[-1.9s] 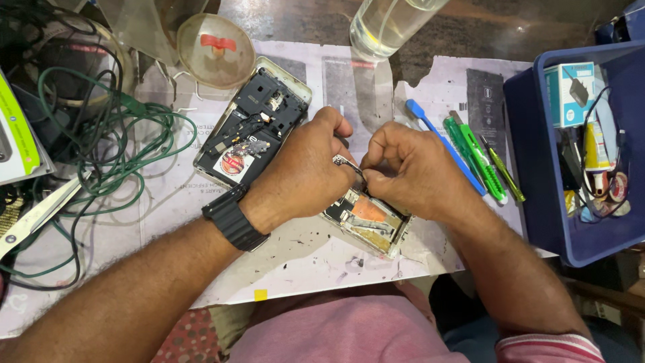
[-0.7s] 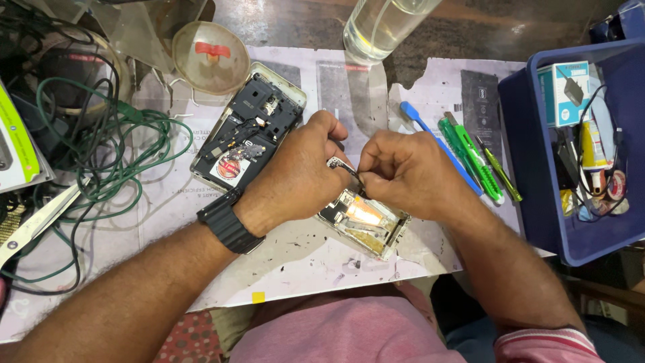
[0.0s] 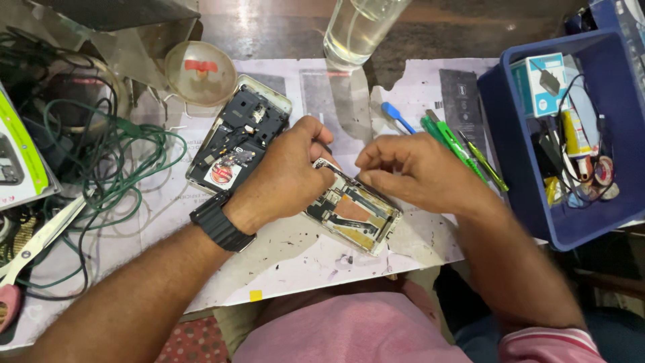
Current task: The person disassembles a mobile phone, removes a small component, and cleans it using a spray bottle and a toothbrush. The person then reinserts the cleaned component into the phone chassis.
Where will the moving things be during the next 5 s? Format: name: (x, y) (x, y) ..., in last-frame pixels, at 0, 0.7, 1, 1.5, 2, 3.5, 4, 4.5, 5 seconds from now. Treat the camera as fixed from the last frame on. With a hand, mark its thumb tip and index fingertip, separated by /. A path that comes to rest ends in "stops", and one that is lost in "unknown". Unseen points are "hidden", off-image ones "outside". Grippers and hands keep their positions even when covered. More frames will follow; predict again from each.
open white phone chassis: (348, 207) (348, 204) (351, 202) (353, 193) (353, 194) (348, 204) stops
right hand: (366, 179)/(360, 171) (380, 200)/(381, 186) (396, 211)/(397, 197) (419, 213)/(414, 192) (413, 205)/(410, 182) (394, 214)/(401, 188) (406, 219)/(408, 194) (395, 207)/(398, 182) (384, 200)/(382, 178)

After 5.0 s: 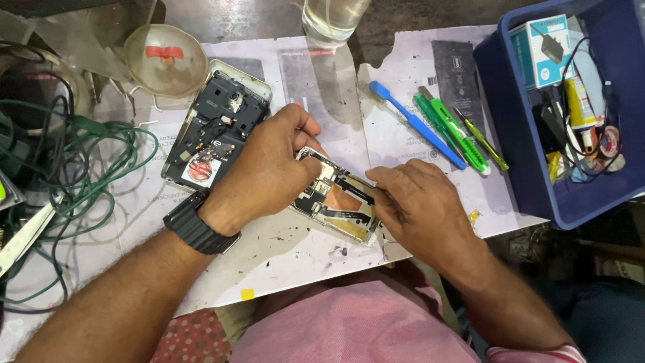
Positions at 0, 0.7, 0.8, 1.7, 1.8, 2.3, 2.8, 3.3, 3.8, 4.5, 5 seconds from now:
right hand: (378, 194)/(374, 171) (401, 210)/(402, 189) (400, 210)/(401, 187) (401, 202)/(395, 181) (404, 200)/(399, 180) (383, 198)/(386, 180) (374, 199)/(373, 179) (375, 204)/(375, 192) (375, 200)/(376, 195) (380, 198)/(382, 183) (387, 178)/(390, 163)

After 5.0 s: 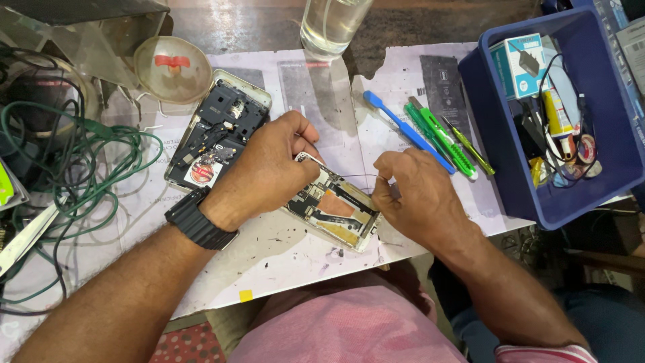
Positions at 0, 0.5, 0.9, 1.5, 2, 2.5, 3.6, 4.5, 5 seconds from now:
open white phone chassis: (331, 204) (331, 204) (331, 203) (333, 201) (341, 199) (344, 196) (336, 185) stops
small circuit board: (213, 135) (213, 135) (213, 135) (213, 135) (213, 135) (213, 135) (213, 135) (192, 126) (198, 125)
left hand: (314, 168)/(315, 144) (321, 167)/(315, 145) (322, 168)/(312, 143) (324, 165)/(315, 139) (338, 162)/(341, 144) (353, 164)/(359, 152) (333, 184)/(313, 170) (173, 134)/(176, 127) (174, 132)/(176, 131)
right hand: (380, 181)/(382, 165) (379, 185)/(380, 168) (378, 198)/(379, 181) (398, 190)/(410, 175) (382, 237)/(402, 205) (385, 237)/(403, 209) (371, 238)/(388, 221) (285, 172)/(281, 159) (225, 142)/(228, 138)

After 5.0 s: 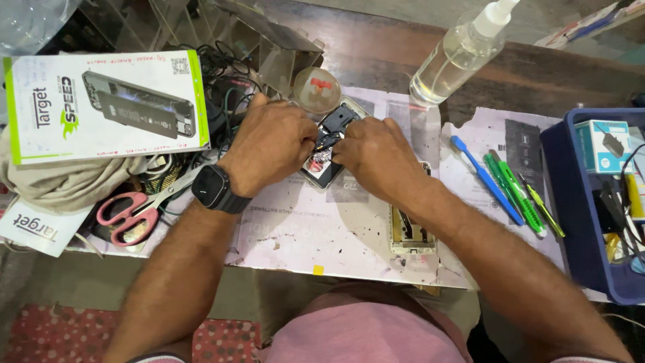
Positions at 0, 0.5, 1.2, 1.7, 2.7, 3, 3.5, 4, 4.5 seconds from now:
small circuit board: (324, 142) (332, 139) (433, 175) (432, 142) (447, 159) (453, 168) (440, 159) (440, 167) (457, 170)
clear spray bottle: (456, 59) (456, 59) (456, 59) (456, 59) (517, 262) (502, 222) (493, 205) (491, 207) (498, 210)
left hand: (309, 142)/(310, 143) (314, 139)/(318, 131) (439, 169)/(438, 171) (430, 137)/(430, 141) (438, 165)/(444, 157) (442, 170)/(449, 166) (431, 156)/(432, 157) (433, 167)/(435, 167) (443, 179)/(455, 169)
right hand: (339, 159)/(341, 157) (353, 153)/(350, 146) (444, 181)/(438, 184) (453, 84)/(563, 4) (563, 269)/(526, 179) (478, 241)/(518, 180) (467, 221)/(500, 161) (466, 220)/(503, 162) (472, 223)/(509, 166)

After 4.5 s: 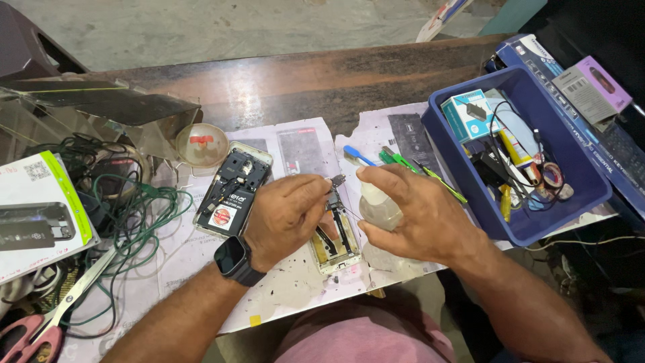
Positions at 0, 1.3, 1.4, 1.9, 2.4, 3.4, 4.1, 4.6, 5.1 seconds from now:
clear spray bottle: (380, 206) (390, 196) (390, 201) (380, 206) (378, 206) (433, 127) (394, 94) stops
blue toothbrush: (365, 159) (365, 159) (365, 159) (365, 159) (365, 159) (365, 159) (365, 159) (382, 163) (380, 173)
left hand: (324, 195)/(328, 183) (326, 196)/(326, 184) (324, 196)/(325, 185) (315, 185)/(317, 178) (314, 188)/(317, 178) (318, 195)/(325, 183) (317, 193)/(321, 181) (320, 199)/(325, 184) (329, 210)/(327, 172)
right hand: (364, 226)/(363, 168) (370, 218)/(377, 155) (370, 224)/(373, 162) (363, 225)/(364, 164) (360, 228)/(361, 166) (407, 130)/(473, 56) (384, 113)/(416, 86) (376, 172)/(378, 161) (351, 184)/(351, 162)

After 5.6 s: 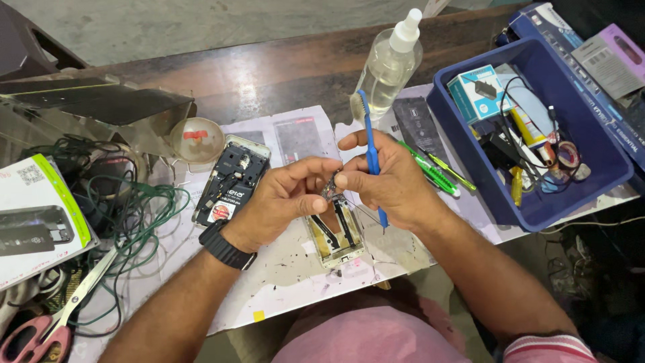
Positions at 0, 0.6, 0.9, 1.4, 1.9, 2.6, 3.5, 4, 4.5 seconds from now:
small circuit board: (332, 188) (327, 184) (325, 188) (326, 186) (322, 189) (313, 183) (298, 146) (311, 167) (310, 168)
clear spray bottle: (388, 70) (388, 70) (388, 70) (388, 70) (388, 70) (388, 70) (404, 203) (357, 210) (360, 198)
blue toothbrush: (373, 159) (352, 196) (351, 188) (346, 200) (346, 190) (382, 176) hidden hidden hidden
left hand: (322, 204)/(340, 169) (316, 205)/(335, 168) (313, 207)/(333, 170) (313, 211)/(336, 174) (310, 208)/(331, 173) (307, 202)/(323, 162) (289, 168)/(307, 130) (297, 188)/(320, 149) (300, 188)/(320, 151)
right hand: (342, 177)/(343, 148) (367, 209)/(356, 187) (367, 206)/(356, 177) (359, 207)/(343, 180) (362, 205)/(350, 178) (383, 188)/(384, 166) (426, 180)/(394, 80) (345, 226)/(340, 169) (343, 210)/(345, 157)

